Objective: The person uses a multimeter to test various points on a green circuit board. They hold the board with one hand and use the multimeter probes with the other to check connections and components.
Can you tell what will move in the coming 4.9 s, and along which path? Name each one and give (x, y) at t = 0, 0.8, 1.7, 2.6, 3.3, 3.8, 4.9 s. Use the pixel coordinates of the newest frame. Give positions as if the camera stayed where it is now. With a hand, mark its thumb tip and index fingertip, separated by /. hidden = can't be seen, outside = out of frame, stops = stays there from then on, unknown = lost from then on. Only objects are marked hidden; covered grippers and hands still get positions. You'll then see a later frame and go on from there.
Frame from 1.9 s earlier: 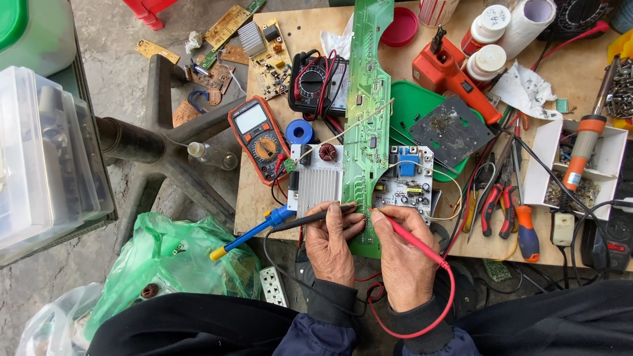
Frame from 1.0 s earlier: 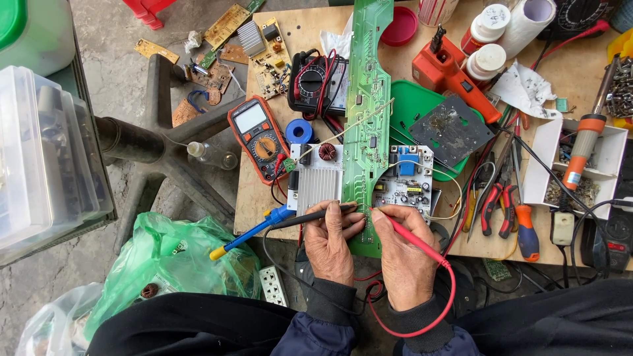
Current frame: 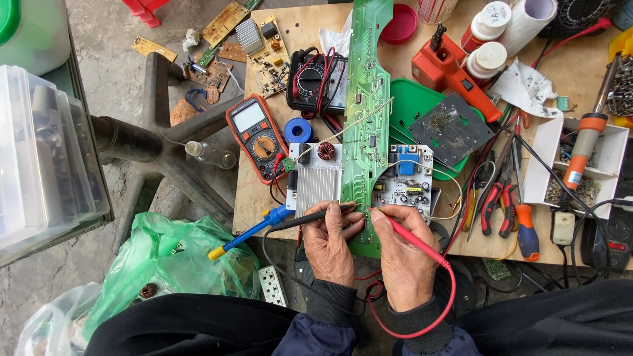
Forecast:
red multimeter probe: (415, 241) (417, 240) (418, 236) (421, 233) stops
right hand: (376, 213)/(378, 214) (377, 212)/(379, 212) (379, 210)/(382, 209) (379, 205)/(384, 203) stops

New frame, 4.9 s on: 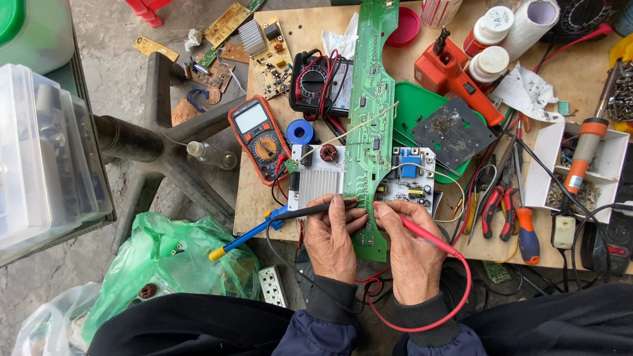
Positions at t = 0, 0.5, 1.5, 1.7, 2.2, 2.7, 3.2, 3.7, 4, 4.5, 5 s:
long green circuit board: (371, 129) (371, 129) (371, 128) (371, 128) (371, 129) (372, 129) (368, 134) (362, 140) (358, 138) (358, 133) (366, 129)
black multimeter probe: (313, 210) (313, 209) (312, 208) (312, 208) (312, 208) (312, 207) (303, 194) (304, 208) (304, 212) (306, 213) (312, 209)
left hand: (336, 202)/(341, 199) (335, 201)/(340, 200) (338, 201)/(340, 199) (338, 201)/(340, 198) (338, 201)/(341, 200) (338, 200)/(340, 199) (329, 186)/(332, 184) (331, 199)/(336, 196) stops

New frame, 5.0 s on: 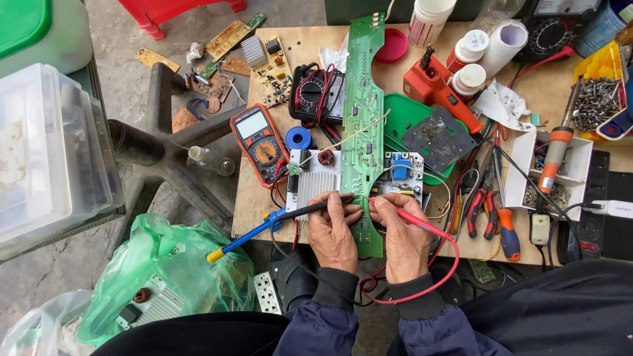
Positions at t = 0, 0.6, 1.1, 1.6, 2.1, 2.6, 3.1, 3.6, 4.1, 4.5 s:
long green circuit board: (363, 134) (364, 135) (364, 135) (364, 135) (363, 135) (364, 135) (373, 130) stops

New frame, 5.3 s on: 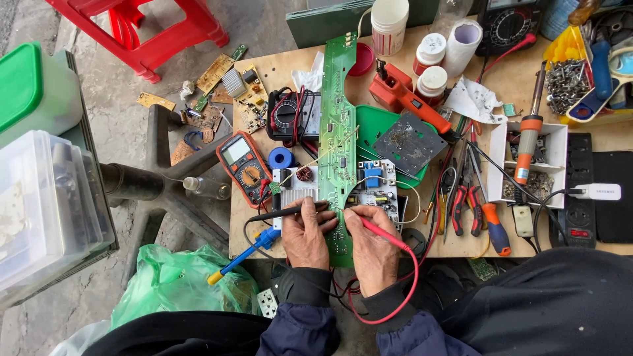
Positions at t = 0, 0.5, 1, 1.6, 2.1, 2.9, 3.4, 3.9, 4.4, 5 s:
red multimeter probe: (383, 233) (381, 229) (381, 228) (381, 227) (380, 226) (379, 225) (379, 219) stops
right hand: (348, 213)/(350, 212) (344, 207)/(347, 208) (342, 207)/(346, 207) (340, 205)/(347, 202) (339, 203)/(346, 201) (338, 202)/(345, 199) (337, 199)/(344, 196) (338, 200)/(343, 197) (336, 200)/(342, 197) (338, 195)/(345, 192)

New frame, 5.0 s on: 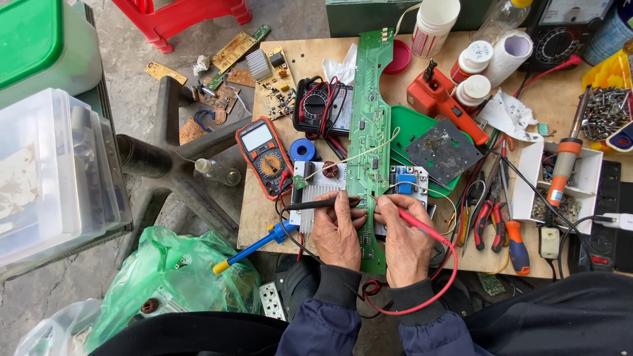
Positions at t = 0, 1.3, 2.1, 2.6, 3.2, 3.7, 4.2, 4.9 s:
long green circuit board: (370, 149) (374, 147) (379, 142) (382, 141) (383, 141) (384, 141) (386, 144) (369, 152)
black multimeter probe: (318, 204) (320, 201) (327, 199) (326, 197) (329, 198) (333, 198) (330, 199) (316, 196)
right hand: (379, 198)/(385, 196) (378, 198)/(384, 195) (385, 201)/(386, 198) (391, 201)/(390, 199) (391, 199)/(392, 198) (394, 199)/(401, 196) (393, 205)/(395, 200) (377, 206)/(382, 202)

